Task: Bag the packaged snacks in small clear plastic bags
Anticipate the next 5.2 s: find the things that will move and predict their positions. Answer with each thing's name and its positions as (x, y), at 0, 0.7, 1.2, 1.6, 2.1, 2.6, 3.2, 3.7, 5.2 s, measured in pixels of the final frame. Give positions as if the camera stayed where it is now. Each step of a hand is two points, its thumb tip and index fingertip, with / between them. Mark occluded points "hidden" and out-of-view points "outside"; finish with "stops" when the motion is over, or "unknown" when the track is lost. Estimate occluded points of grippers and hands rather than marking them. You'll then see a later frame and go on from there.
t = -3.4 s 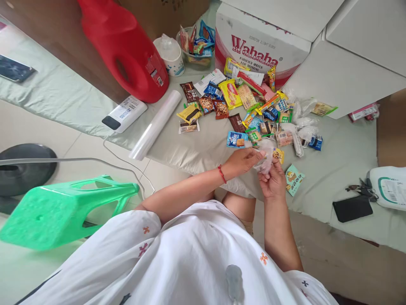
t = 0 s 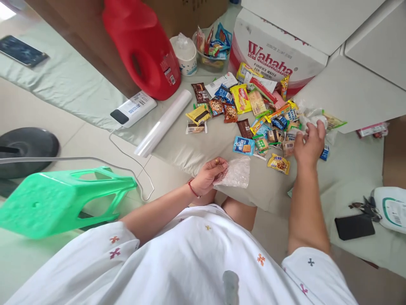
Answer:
clear plastic wrap sheet: (235, 174) (238, 170) (239, 181) (237, 178) (233, 172) (235, 190) (238, 178) (247, 179) (242, 175)
left hand: (229, 164)/(226, 166) (227, 155)/(224, 159) (232, 164)/(235, 170) (224, 150)/(222, 158) (211, 145)/(210, 153) (223, 172)/(241, 174) (204, 158)/(202, 159) (223, 149)/(222, 153) (216, 56)/(215, 52)

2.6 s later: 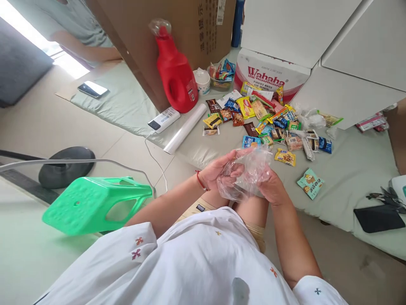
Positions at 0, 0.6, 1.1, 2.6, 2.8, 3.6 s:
clear plastic wrap sheet: (246, 174) (248, 171) (257, 172) (252, 169) stops
clear plastic bowl: (221, 80) (221, 80) (221, 80) (222, 74) (223, 77) (284, 104)
bunch of colorful snack packets: (222, 71) (222, 71) (222, 71) (224, 67) (224, 69) (276, 104)
left hand: (236, 148)/(250, 153) (218, 150)/(216, 152) (234, 144)/(232, 148) (224, 79)/(223, 77) (223, 83)/(224, 82) (260, 104)/(255, 107)
right hand: (262, 178)/(258, 160) (281, 161)/(280, 165) (286, 165)/(286, 170) (288, 176)/(289, 174) (289, 176)/(289, 174) (298, 168)/(297, 166)

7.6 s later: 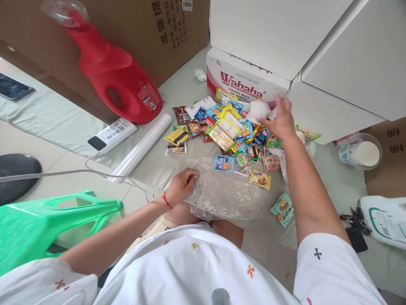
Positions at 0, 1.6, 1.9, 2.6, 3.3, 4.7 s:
clear plastic wrap sheet: (223, 191) (228, 194) (228, 194) (230, 199) (224, 200) (224, 201)
crumpled clear plastic wrap: (200, 75) (190, 83) (230, 158) hidden hidden hidden
green-edged cracker packet: (220, 137) (220, 137) (220, 137) (220, 137) (218, 138) (226, 186)
whitish wad of plastic: (258, 111) (310, 149) stops
left hand: (197, 177)/(198, 179) (194, 88)/(192, 92) (232, 162)/(227, 164) (211, 195)/(216, 181) (210, 184)/(218, 175) (208, 199)/(216, 175)

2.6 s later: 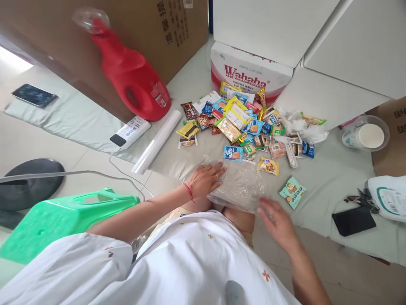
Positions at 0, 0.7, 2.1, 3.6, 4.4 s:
clear plastic wrap sheet: (240, 184) (234, 185) (234, 187) (235, 184) (227, 173)
green-edged cracker packet: (228, 129) (225, 128) (235, 173) (238, 173) (233, 173)
left hand: (222, 181)/(225, 169) (220, 172)/(227, 164) (219, 185)/(225, 163) (207, 190)/(218, 180) (215, 176)/(211, 161)
right hand: (259, 207)/(254, 200) (228, 134)/(238, 126) (237, 113)/(243, 108) (256, 194)/(253, 186) (249, 166)/(244, 163)

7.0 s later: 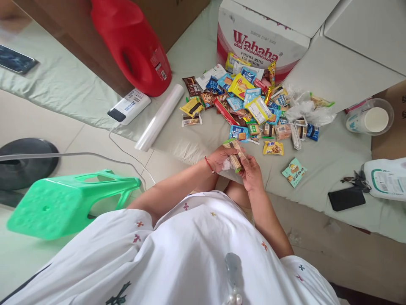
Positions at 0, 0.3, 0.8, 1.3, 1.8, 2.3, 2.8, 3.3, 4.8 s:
clear plastic wrap sheet: (234, 156) (243, 158) (276, 181) (396, 99) hidden hidden hidden hidden hidden
crumpled clear plastic wrap: (226, 164) (226, 166) (225, 169) (206, 171) (231, 174) (242, 168) (245, 168) (241, 164) (239, 163)
green-edged cracker packet: (235, 156) (245, 157) (277, 180) (398, 99) hidden hidden hidden hidden hidden
left hand: (243, 152)/(241, 146) (246, 150)/(242, 152) (244, 153)/(240, 155) (216, 151)/(215, 154) (242, 151)/(240, 156) (243, 165)/(241, 161) (242, 170)/(241, 163) (242, 162)/(237, 160) (235, 148)/(232, 149)
right hand: (242, 157)/(241, 157) (247, 163)/(246, 162) (284, 179)/(285, 179) outside/(385, 117) (254, 176)/(253, 172) (249, 168)/(251, 168) (254, 164)/(256, 166) (247, 162)/(245, 160) (253, 162)/(249, 161)

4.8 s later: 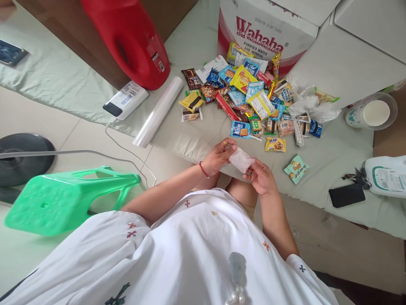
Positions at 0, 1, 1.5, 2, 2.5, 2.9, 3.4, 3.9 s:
crumpled clear plastic wrap: (241, 160) (253, 160) (246, 162) (253, 161) (258, 165) (240, 157) (248, 145) (237, 154)
left hand: (237, 144)/(234, 145) (230, 162)/(221, 166) (243, 155)/(250, 163) (234, 141)/(228, 149) (228, 143)/(224, 140) (265, 167)/(257, 175) (258, 145)/(255, 154) (241, 157)/(240, 165)
right hand: (256, 160)/(250, 158) (275, 160)/(275, 159) (260, 157)/(262, 158) (280, 161)/(281, 163) (301, 168)/(302, 168) (261, 178)/(260, 175) (273, 161)/(272, 161) (269, 158)/(267, 155)

